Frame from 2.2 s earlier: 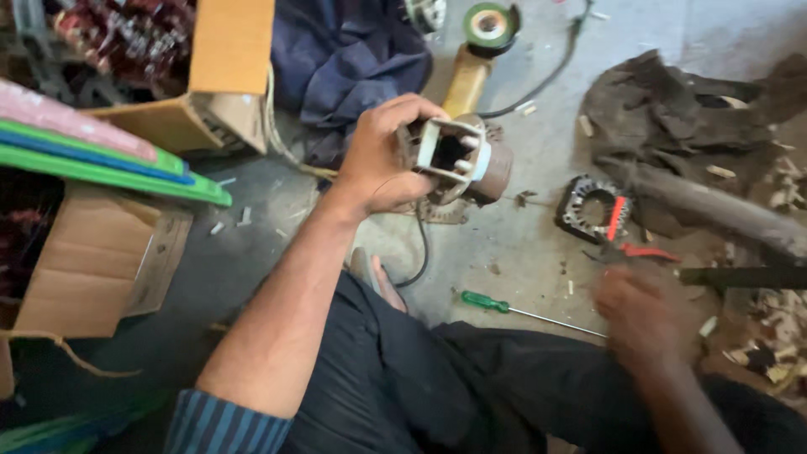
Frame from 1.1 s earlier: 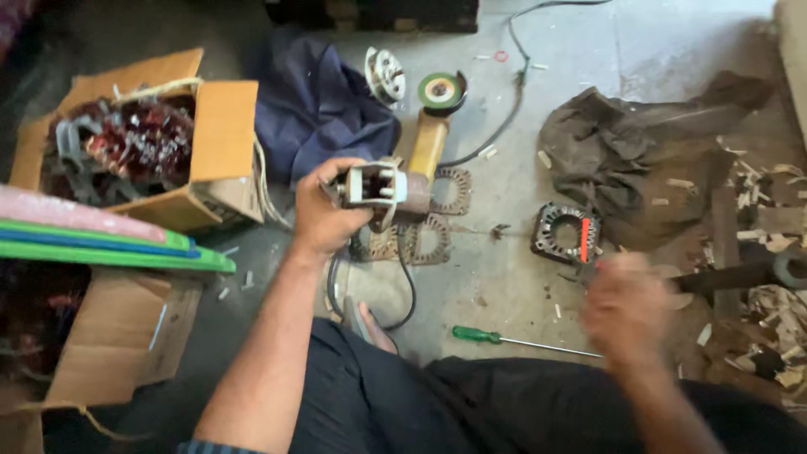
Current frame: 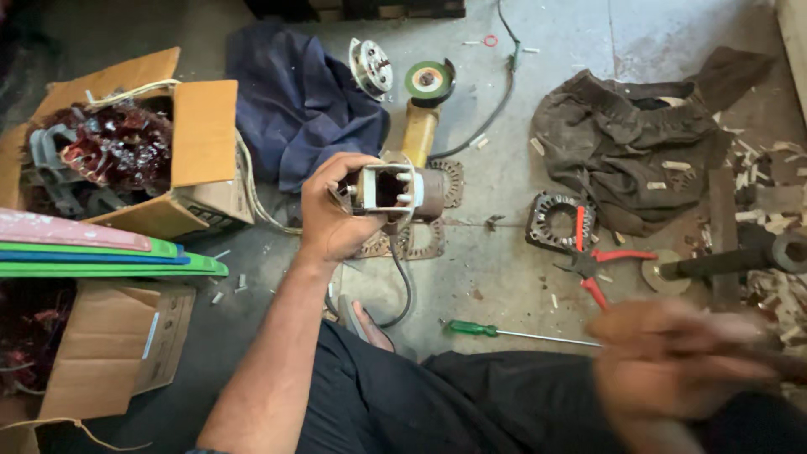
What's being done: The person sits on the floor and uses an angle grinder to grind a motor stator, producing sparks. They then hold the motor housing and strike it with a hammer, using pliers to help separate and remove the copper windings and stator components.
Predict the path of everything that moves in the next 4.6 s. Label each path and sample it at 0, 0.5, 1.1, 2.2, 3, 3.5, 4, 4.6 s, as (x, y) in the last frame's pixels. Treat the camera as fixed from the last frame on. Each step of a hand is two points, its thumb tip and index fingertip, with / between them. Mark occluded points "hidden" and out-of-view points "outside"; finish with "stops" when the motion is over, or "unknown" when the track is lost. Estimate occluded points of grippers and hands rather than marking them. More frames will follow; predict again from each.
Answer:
wooden-handled hammer: (750, 359) (713, 254) (528, 233) (658, 229) (644, 271) (650, 305) (538, 252) (637, 396)
rusty motor stator with copper windings: (430, 193) (468, 199) hidden (464, 244) (434, 246) (425, 240) (415, 240) (383, 224)
aluminium motor end housing: (385, 190) (439, 220) (508, 322) (412, 233) (386, 243) (375, 238) (367, 238) (328, 229)
left hand: (389, 205)/(379, 170) (426, 232)/(438, 207) (487, 332)/(518, 294) (408, 230)/(428, 197) (372, 236)/(407, 213) (363, 229)/(397, 201) (361, 235)/(395, 208) (317, 226)/(354, 189)
right hand: (691, 342)/(633, 336) (600, 279)/(592, 290) (527, 271)/(497, 266) (627, 287)/(581, 281) (592, 312)/(597, 324) (537, 352)/(549, 329) (542, 323)/(545, 340) (547, 408)/(577, 404)

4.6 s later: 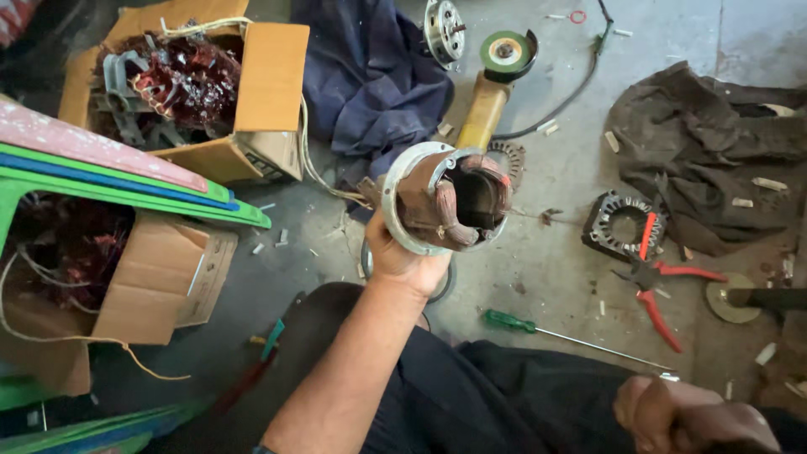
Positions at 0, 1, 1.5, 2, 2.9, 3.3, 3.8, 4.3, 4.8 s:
wooden-handled hammer: (731, 431) (704, 326) (664, 250) (729, 240) (638, 223) (597, 258) (719, 334) (599, 266) (771, 396)
rusty motor stator with copper windings: (456, 199) (442, 189) (534, 256) (637, 300) (584, 276) (552, 240) (537, 218) (543, 225) (529, 213)
aluminium motor end housing: (397, 195) (388, 189) (479, 239) (574, 276) hidden hidden hidden hidden hidden
left hand: (388, 190)/(430, 157) (409, 182)/(436, 154) (472, 227)/(492, 207) (551, 275)/(557, 209) (587, 284)/(581, 233) (557, 273)/(548, 198) (543, 237)/(532, 175) (547, 230)/(539, 179) (535, 227)/(523, 171)
right hand: (618, 424)/(650, 425) (659, 381)/(621, 388) (592, 349)/(623, 277) (603, 323)/(656, 279) (577, 302)/(616, 259) (618, 320)/(616, 323) (684, 371)/(661, 351) (622, 322)/(631, 332) (712, 443)/(635, 403)

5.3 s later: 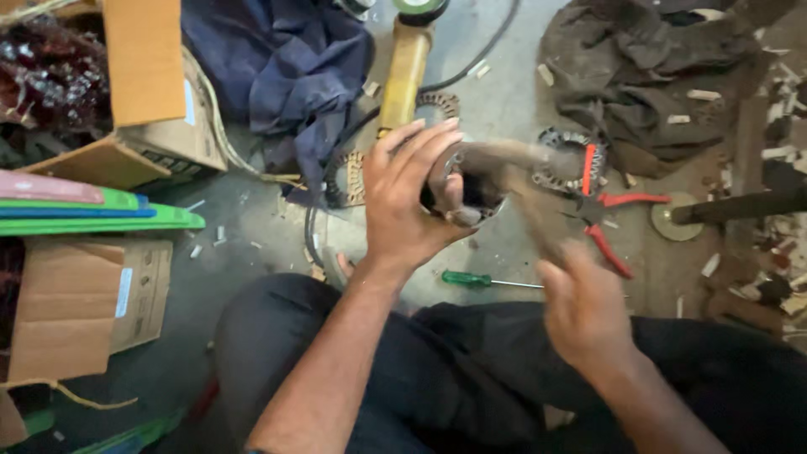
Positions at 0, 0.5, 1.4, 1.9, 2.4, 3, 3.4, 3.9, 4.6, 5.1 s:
wooden-handled hammer: (540, 221) (603, 168) (625, 224) (540, 221) (575, 206) (529, 226) (619, 209) (557, 208) (564, 203) (554, 191)
rusty motor stator with copper windings: (462, 187) (356, 145) (358, 140) (368, 135) (333, 128) (382, 135) (350, 137) (426, 177) (486, 229) (478, 225)
aluminium motor end housing: hidden (397, 173) (401, 159) (418, 163) (383, 160) (420, 174) (391, 174) (469, 221) (526, 234) (517, 229)
left hand: (476, 208)/(446, 139) (367, 145)/(391, 132) (422, 184)/(346, 106) (430, 199)/(357, 110) (382, 164)/(336, 106) (435, 182)/(376, 113) (322, 125)/(351, 123) (437, 190)/(436, 146) (512, 283)/(473, 176) (500, 267)/(474, 173)
right hand: (546, 276)/(563, 255) (596, 238)/(573, 243) (597, 268)/(584, 274) (563, 274)/(582, 276) (579, 271)/(584, 265) (549, 275)/(563, 283) (600, 266)/(575, 265) (568, 261)/(532, 231) (498, 268)/(526, 247) (496, 268)/(534, 222)

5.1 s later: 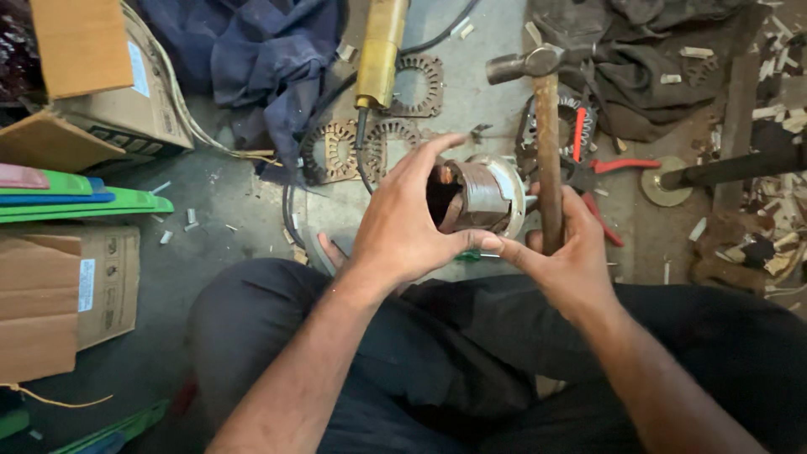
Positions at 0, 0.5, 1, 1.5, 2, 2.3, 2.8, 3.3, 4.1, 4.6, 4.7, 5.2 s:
wooden-handled hammer: (549, 158) (566, 177) (528, 170) (692, 176) (549, 162) (601, 142) (550, 165) (594, 153) (546, 166) (639, 154) (693, 244) (509, 186)
rusty motor stator with copper windings: (469, 197) (492, 176) (459, 170) (387, 132) (378, 131) (373, 120) (339, 106) (331, 114) (342, 124) (344, 121) (344, 113) (345, 112)
aluminium motor end housing: (511, 199) (535, 200) (493, 173) (389, 141) (386, 144) (415, 159) (392, 154) (378, 167) (366, 192) (378, 191) (384, 183) (390, 178)
left hand: (493, 242)/(464, 139) (522, 217)/(461, 134) (502, 199)/(454, 126) (438, 156)/(378, 76) (425, 154)/(366, 73) (435, 150)/(338, 50) (394, 134)/(301, 53) (380, 123)/(301, 61) (390, 145)/(309, 58) (389, 142)/(317, 69) (389, 132)/(322, 66) (394, 128)/(340, 65)
right hand: (488, 242)/(527, 192) (533, 220)/(533, 213) (539, 206)/(525, 219) (644, 233)/(619, 196) (577, 216)/(592, 194) (606, 214)/(603, 196) (590, 219)/(601, 199) (611, 217)/(615, 203) (584, 222)/(593, 219) (606, 218)/(593, 223) (608, 236)/(584, 235) (538, 233)/(564, 237)

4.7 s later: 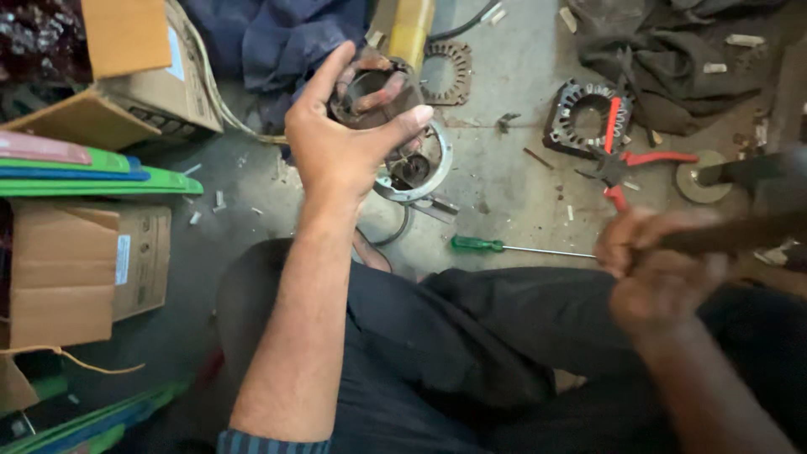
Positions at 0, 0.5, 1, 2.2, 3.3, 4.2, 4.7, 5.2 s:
wooden-handled hammer: (738, 233) (537, 174) (544, 175) (567, 156) (578, 141) (600, 155) (479, 202) (611, 257)
rusty motor stator with copper windings: (375, 93) (376, 91) (376, 93) (427, 119) (456, 134) (389, 91) (344, 87) (341, 93)
aluminium motor end housing: (411, 165) (412, 161) (383, 170) (466, 207) (517, 221) (409, 177) (393, 152) (404, 149)
left hand: (419, 113)/(355, 45) (425, 109)/(373, 44) (420, 114)/(357, 43) (388, 123)/(443, 80) (461, 148)/(441, 83) (440, 116)/(353, 38) (392, 95)/(318, 49) (361, 85)/(307, 49)
right hand: (643, 224)/(617, 224) (566, 223)/(593, 228) (582, 223)/(603, 218) (558, 222)/(538, 187) (534, 219)/(547, 201) (605, 192)/(573, 202) (508, 247)/(524, 238) (514, 258)/(520, 246)

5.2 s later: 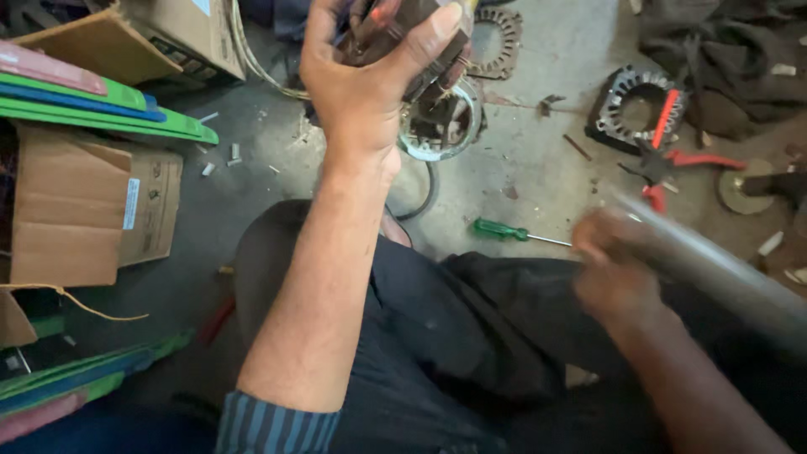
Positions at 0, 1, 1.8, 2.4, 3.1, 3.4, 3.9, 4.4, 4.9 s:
wooden-handled hammer: (662, 259) (563, 153) (593, 300) (589, 129) (574, 179) (574, 179) (574, 179) (570, 178) (679, 99)
rusty motor stator with copper windings: (406, 40) (433, 41) (446, 63) (408, 50) (502, 109) (538, 141) (521, 104) (532, 133) (552, 164)
aluminium motor end housing: (440, 120) (471, 111) (472, 139) (428, 146) (380, 153) stops
left hand: (433, 33)/outside (452, 35)/outside (465, 59)/outside (405, 26)/(389, 2) (516, 97)/(496, 64) (554, 126)/(534, 100) (563, 111)/(498, 48) (560, 161)/(519, 68) (557, 183)/(559, 117)
right hand: (557, 248)/(563, 236) (578, 224)/(595, 232) (536, 241)/(554, 232) (594, 189)/(602, 197) (559, 199)/(595, 124) (541, 227)/(539, 179) (566, 185)/(567, 162) (571, 220)/(583, 202) (698, 162)/(720, 129)

